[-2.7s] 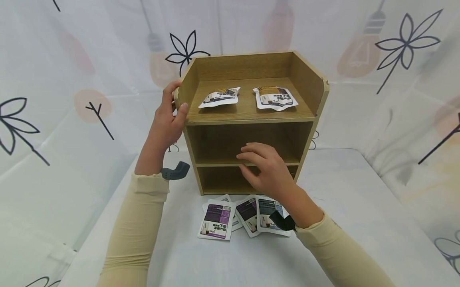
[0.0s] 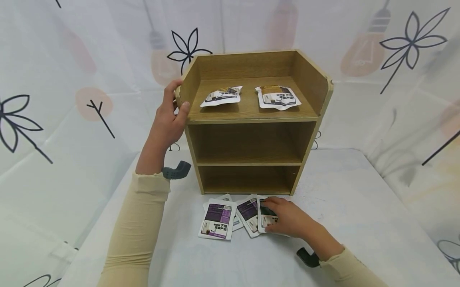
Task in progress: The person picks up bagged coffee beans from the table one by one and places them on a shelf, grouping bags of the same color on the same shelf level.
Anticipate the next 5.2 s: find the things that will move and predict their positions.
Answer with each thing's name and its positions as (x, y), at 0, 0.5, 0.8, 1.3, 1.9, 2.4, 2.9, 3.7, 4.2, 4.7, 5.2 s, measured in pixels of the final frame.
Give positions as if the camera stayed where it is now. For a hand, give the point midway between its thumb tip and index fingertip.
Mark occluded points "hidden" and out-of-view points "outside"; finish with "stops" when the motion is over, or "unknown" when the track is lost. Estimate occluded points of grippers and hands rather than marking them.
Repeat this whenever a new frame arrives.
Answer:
green and white coffee bag: (272, 216) (272, 216) (273, 216) (272, 212) (271, 206) (271, 207) (272, 197) (274, 180) (275, 168) (277, 148) (277, 151)
right hand: (270, 218) (270, 224) (272, 226) (276, 225) (279, 213) (283, 207) (286, 203) (295, 180) (296, 165) (296, 148) (287, 157)

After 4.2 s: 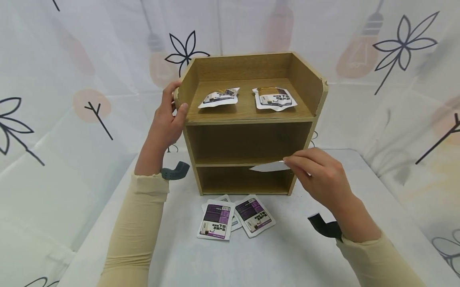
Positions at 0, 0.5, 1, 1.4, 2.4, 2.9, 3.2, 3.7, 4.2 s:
green and white coffee bag: (272, 167) (274, 147) (274, 151) (275, 152) (270, 143) stops
right hand: (293, 164) (293, 148) (284, 157) (281, 164) (275, 157) (273, 156) (272, 159) (266, 169) (258, 180)

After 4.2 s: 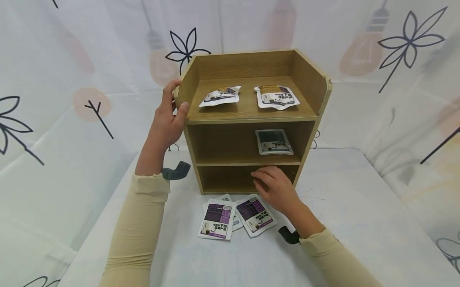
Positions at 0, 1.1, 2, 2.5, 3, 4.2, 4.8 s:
green and white coffee bag: (233, 211) (233, 211) (233, 211) (223, 208) (224, 210) (222, 214) (225, 217)
purple and white coffee bag: (217, 219) (217, 219) (214, 224) (206, 225) stops
right hand: (260, 180) (248, 202) (235, 220) (231, 224) (233, 229) (236, 216) (239, 208)

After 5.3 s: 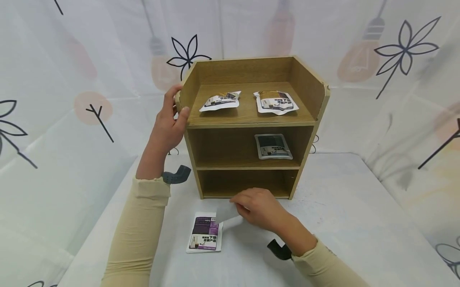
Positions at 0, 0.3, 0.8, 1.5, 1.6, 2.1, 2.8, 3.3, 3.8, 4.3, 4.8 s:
green and white coffee bag: (229, 214) (229, 207) (231, 191) (231, 159) (232, 157) (232, 156) (228, 163) (228, 159) (227, 154) (226, 150) (225, 148)
right hand: (239, 206) (241, 199) (245, 184) (250, 154) (250, 151) (246, 152) (236, 174) (235, 173) (233, 167) (232, 163) (230, 161)

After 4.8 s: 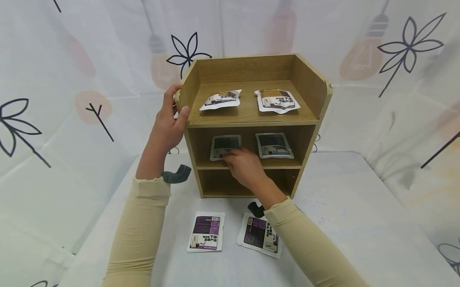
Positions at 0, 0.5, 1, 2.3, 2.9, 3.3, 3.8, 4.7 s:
right hand: (231, 160) (232, 162) (235, 169) (255, 213) (266, 227) (269, 235) (272, 241) (272, 243)

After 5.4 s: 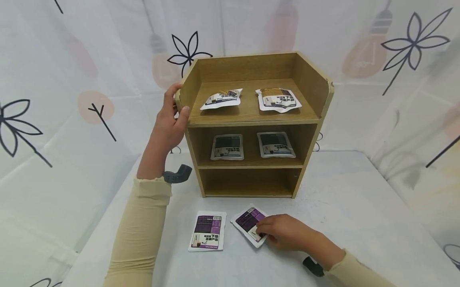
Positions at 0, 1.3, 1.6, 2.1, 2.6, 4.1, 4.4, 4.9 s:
purple and white coffee bag: (253, 226) (263, 196) (266, 188) (269, 191) (269, 188) (268, 180) stops
right hand: (269, 236) (281, 199) (286, 192) (285, 197) (279, 199) (274, 195) (268, 198) (253, 211)

